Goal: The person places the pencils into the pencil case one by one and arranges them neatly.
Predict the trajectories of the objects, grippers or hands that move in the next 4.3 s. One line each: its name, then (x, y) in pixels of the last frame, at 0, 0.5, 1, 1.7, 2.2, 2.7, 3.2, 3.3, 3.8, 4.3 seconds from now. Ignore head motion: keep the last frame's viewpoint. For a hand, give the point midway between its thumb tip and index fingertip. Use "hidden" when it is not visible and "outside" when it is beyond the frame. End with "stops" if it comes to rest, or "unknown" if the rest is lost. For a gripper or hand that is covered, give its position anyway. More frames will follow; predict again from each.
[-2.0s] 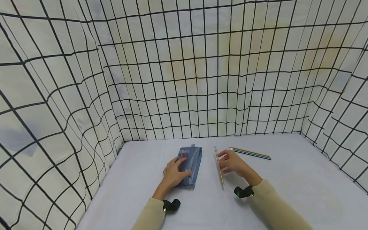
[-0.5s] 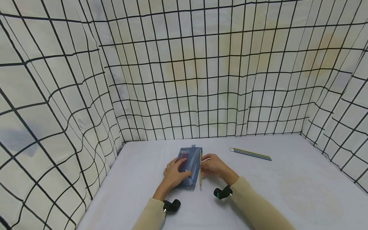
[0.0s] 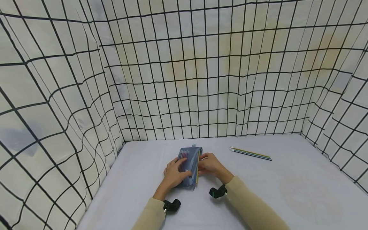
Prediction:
right hand: (191, 161) (189, 161) (193, 162) (214, 156) (229, 148) (235, 147) (239, 151) (239, 151) (240, 154) (240, 157)

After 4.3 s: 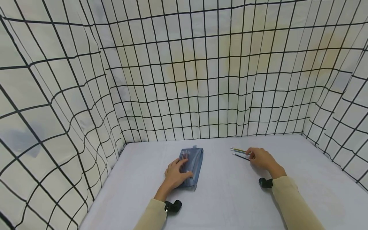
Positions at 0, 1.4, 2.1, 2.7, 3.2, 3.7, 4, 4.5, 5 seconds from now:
dark blue pencil: (251, 160) (247, 154) (238, 155) (232, 157) (226, 161) (220, 166) (215, 169) (206, 171) (202, 169)
right hand: (241, 158) (238, 145) (231, 146) (225, 149) (219, 154) (212, 159) (207, 162) (198, 165) (195, 162)

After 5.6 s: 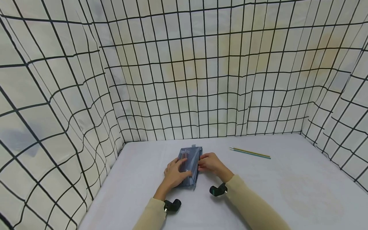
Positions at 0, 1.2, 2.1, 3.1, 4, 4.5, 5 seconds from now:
right hand: (191, 160) (201, 158) (228, 149) (240, 153) (241, 154) (241, 148) (239, 145)

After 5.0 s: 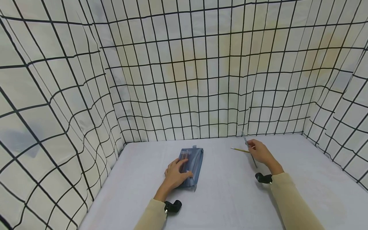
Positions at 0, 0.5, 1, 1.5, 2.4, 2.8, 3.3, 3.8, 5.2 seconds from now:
green pencil: (250, 151) (243, 152) (236, 154) (231, 158) (222, 162) (218, 164) (210, 170) (204, 170) (199, 170)
right hand: (240, 146) (234, 148) (228, 150) (223, 153) (214, 155) (210, 157) (202, 164) (197, 164) (192, 162)

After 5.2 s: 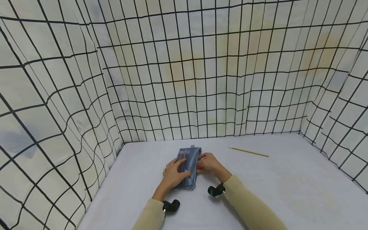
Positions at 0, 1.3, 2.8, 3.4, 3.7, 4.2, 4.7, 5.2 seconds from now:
right hand: (190, 161) (190, 168) (189, 165) (213, 153) (223, 150) (236, 149) (240, 153) (241, 154)

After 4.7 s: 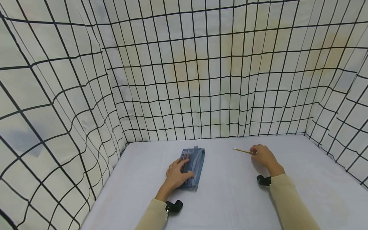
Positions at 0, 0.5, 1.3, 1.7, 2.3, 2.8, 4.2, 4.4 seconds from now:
yellow pencil: (253, 153) (253, 155) (252, 158) (251, 156) (242, 152) (234, 152) (211, 169) (208, 171)
right hand: (244, 154) (244, 156) (243, 158) (241, 155) (232, 149) (225, 147) (203, 159) (200, 162)

